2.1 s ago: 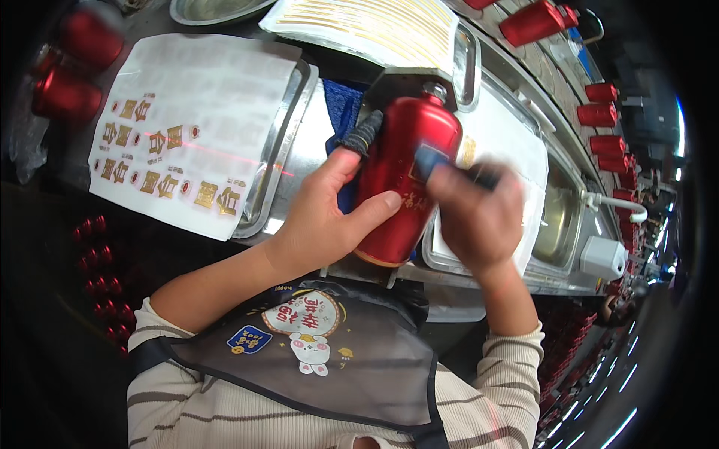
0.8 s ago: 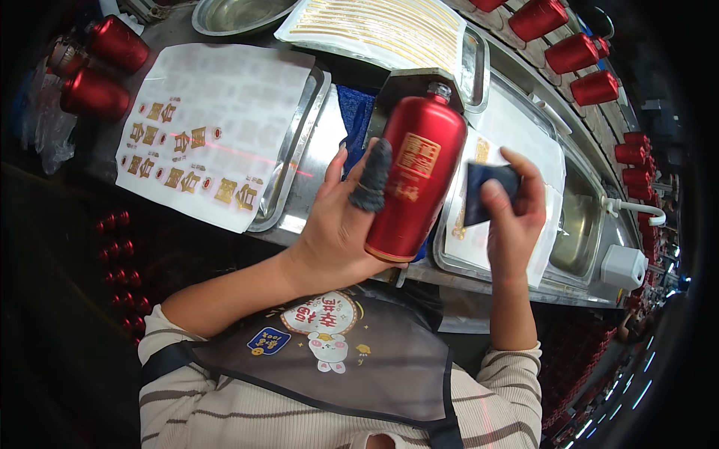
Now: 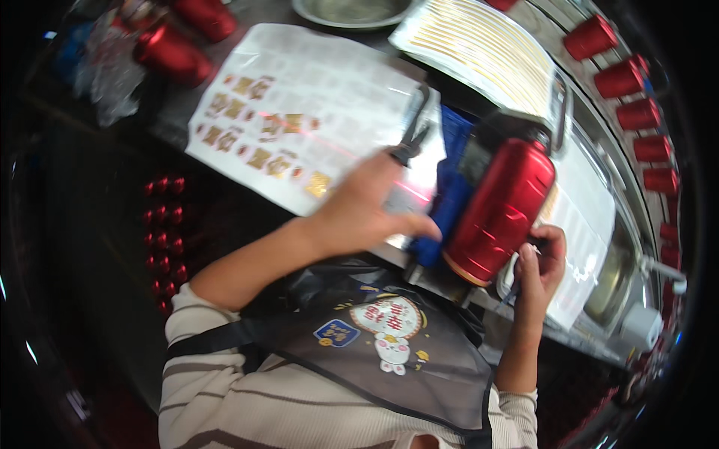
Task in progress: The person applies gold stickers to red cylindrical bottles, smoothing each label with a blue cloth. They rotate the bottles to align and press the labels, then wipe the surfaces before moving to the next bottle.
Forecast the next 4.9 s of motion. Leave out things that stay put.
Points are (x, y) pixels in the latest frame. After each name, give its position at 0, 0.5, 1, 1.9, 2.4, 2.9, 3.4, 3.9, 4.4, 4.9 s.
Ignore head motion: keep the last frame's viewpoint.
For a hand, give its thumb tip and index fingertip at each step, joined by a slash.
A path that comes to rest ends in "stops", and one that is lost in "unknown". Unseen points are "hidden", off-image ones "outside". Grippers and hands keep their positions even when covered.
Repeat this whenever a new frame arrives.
dark blue scraper: (528, 258) (519, 260) (510, 276) (511, 294) (506, 280) (507, 281) (528, 264) (523, 261) (530, 243) (530, 242)
gold Chinese-character sticker: (283, 125) (297, 118) (339, 92) (533, 217) (520, 208) (518, 210) (519, 209) (522, 212) stops
left hand: (428, 236)/(423, 154) (309, 102)/(291, 71) (363, 61)/(350, 54) (548, 175)/(554, 152) (539, 164)/(541, 153) (542, 165)/(540, 159) (500, 231)/(487, 152) (502, 230)/(495, 186) (542, 167)/(520, 149) (535, 164)/(522, 140)
right hand: (522, 248)/(532, 233) (474, 275)/(528, 235) (472, 275)/(530, 235) (516, 243)/(531, 211) (509, 230)/(530, 203) (505, 234)/(531, 204) (515, 227)/(546, 180) (509, 220)/(539, 171) (541, 176)/(549, 168) (534, 175)/(545, 167)

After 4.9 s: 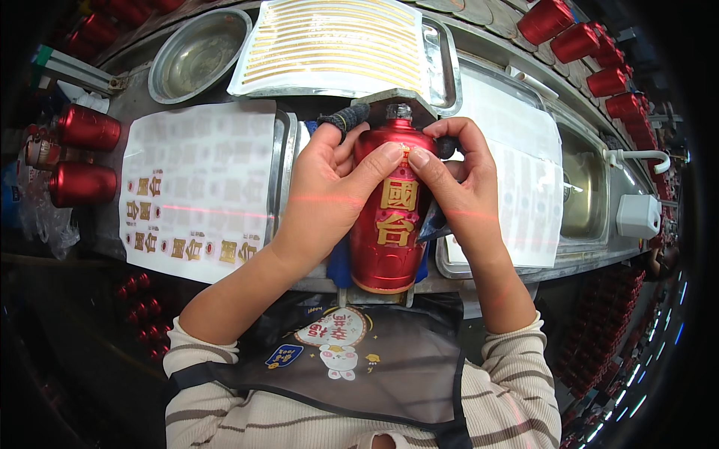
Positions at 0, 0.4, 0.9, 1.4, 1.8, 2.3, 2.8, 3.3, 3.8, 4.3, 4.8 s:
dark blue scraper: (435, 221) (434, 220) (436, 217) (440, 216) (443, 211) (448, 212) (439, 216) (436, 214) (431, 255) (430, 248) (425, 233)
left hand: (398, 145)/(384, 121) (394, 143)/(383, 121) (405, 135)/(388, 122) (401, 139)/(387, 125) (400, 148)/(384, 121) (394, 145)/(379, 114) (398, 148)/(381, 120) (408, 139)/(387, 122) (400, 200)/(362, 176) (399, 192)/(359, 171) (393, 170)/(367, 153)
right hand: (410, 152)/(428, 132) (406, 151)/(427, 133) (412, 156)/(431, 131) (412, 150)/(431, 132) (423, 138)/(430, 132) (424, 143)/(433, 128) (415, 149)/(427, 130) (418, 138)/(426, 130) (414, 200)/(441, 149) (413, 184)/(437, 146) (417, 163)/(438, 141)

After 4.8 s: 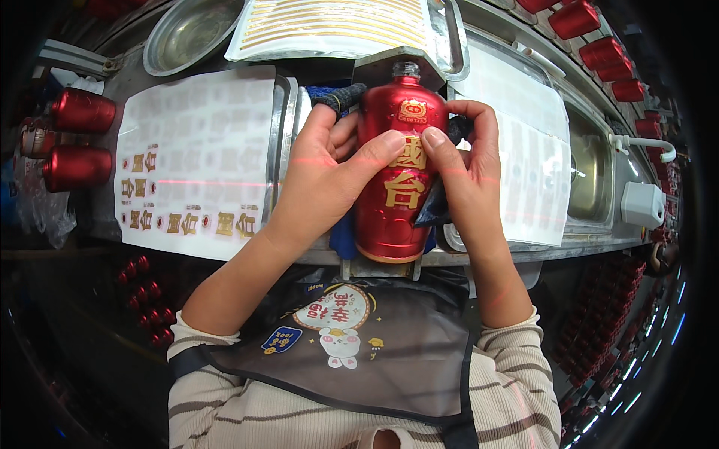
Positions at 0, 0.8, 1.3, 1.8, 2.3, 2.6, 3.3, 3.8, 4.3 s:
dark blue scraper: (434, 205) (443, 240) (433, 246) (449, 205) (497, 140) (496, 155) (432, 222) (481, 87) (415, 221)
left hand: (400, 133)/(370, 118) (395, 189)/(371, 141) (392, 190)/(368, 148) (403, 210)/(367, 160) (405, 218)/(378, 134) (407, 201)/(396, 151) (375, 213)/(378, 166) (334, 68)/(345, 55) (391, 176)/(385, 141)
right hand: (425, 129)/(446, 109) (432, 180)/(445, 137) (418, 186)/(444, 138) (435, 192)/(457, 164) (476, 129)/(498, 114) (485, 148)/(507, 132) (418, 221)/(432, 200) (472, 80)/(482, 68) (420, 248)/(421, 242)

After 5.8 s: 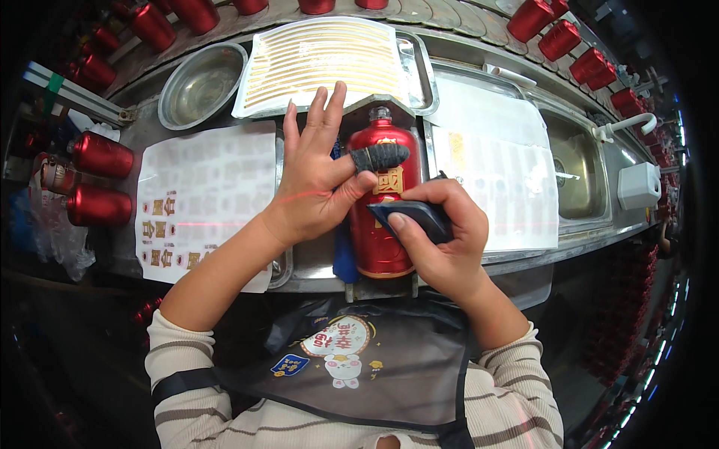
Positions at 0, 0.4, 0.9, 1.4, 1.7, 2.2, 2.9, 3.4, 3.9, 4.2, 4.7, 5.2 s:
dark blue scraper: (412, 219) (415, 128) (400, 249) (492, 208) (493, 234) (558, 208) (540, 145) (543, 139) (545, 132) (571, 120) (647, 184) (561, 344)
long white backing sheet: (492, 112) (492, 112) (492, 112) (492, 112) (492, 112) (492, 112) (492, 112) (513, 105) (548, 98) (554, 93) (623, 125) (554, 303)
left hand: (379, 180)/(359, 170) (327, 165)/(337, 160) (373, 196)/(372, 177) (391, 219)/(363, 182) (342, 210)/(315, 163) (307, 186)/(304, 161) (263, 181)/(260, 159) (259, 181)/(253, 161) (262, 174)/(256, 156) (254, 173)/(248, 154) (253, 170)/(245, 149) (245, 148)/(247, 141)
right hand: (396, 218)/(409, 200) (409, 121)/(416, 106) (418, 263)/(406, 258) (494, 197)/(493, 190) (474, 214)/(499, 197) (544, 180)/(548, 180) (533, 118)/(530, 119) (536, 113)/(543, 115) (541, 92)/(538, 83) (552, 71)/(550, 73) (643, 142)/(636, 132) (575, 328)/(571, 326)

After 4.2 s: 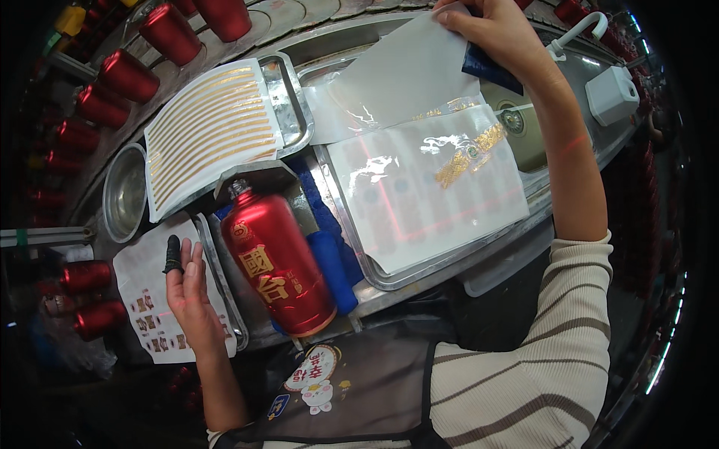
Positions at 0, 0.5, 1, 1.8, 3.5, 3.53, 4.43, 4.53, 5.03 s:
dark blue scraper: (489, 67) (618, 108) (576, 284) (524, 153) (394, 340) (386, 336) (381, 304) (382, 302) (369, 308)
long white backing sheet: (393, 81) (493, 92) (551, 249) hidden hidden hidden hidden hidden hidden
gold band sticker with green emblem: (472, 152) (472, 152) (472, 152) (482, 155) (269, 353) (272, 349) (289, 311) (291, 310) (284, 319)
left hand: (186, 265)/(180, 245) (183, 265)/(175, 242) (171, 248)/(174, 235) (189, 272)/(180, 246) (265, 321)/(257, 309) (264, 317)/(254, 305) (271, 286)/(257, 283) (271, 287)/(258, 280) (291, 297)/(259, 245)
right hand: (441, 17)/(440, 20) (597, 56)/(585, 46) (586, 264)/(581, 262) (497, 129)/(502, 132) (356, 305)/(366, 295) (353, 300)/(363, 291) (343, 268)/(351, 261) (343, 265)/(348, 255) (321, 274)/(331, 226)

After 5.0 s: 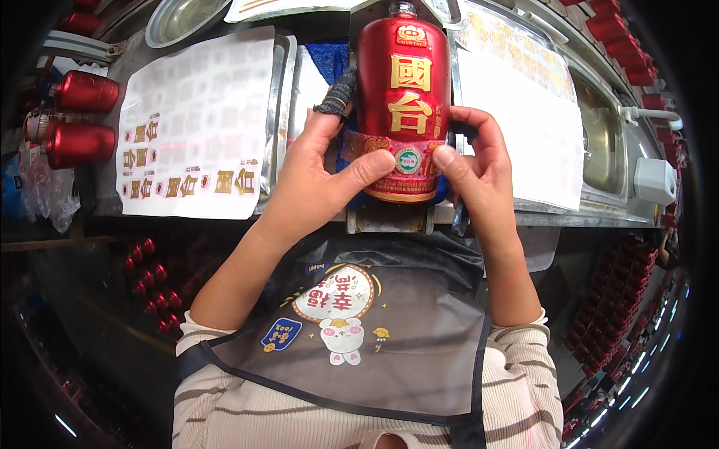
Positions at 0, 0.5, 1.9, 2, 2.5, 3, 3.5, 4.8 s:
left hand: (394, 153)/(366, 86) (386, 150)/(363, 86) (404, 156)/(375, 101) (405, 155)/(375, 99) (396, 150)/(371, 100) (405, 153)/(381, 125) (387, 154)/(370, 112) (381, 163)/(366, 108)
right hand: (436, 146)/(450, 111) (437, 150)/(451, 112) (439, 148)/(448, 109) (436, 148)/(447, 110) (431, 151)/(449, 112) (421, 147)/(446, 114) (435, 157)/(451, 115) (446, 168)/(454, 118)

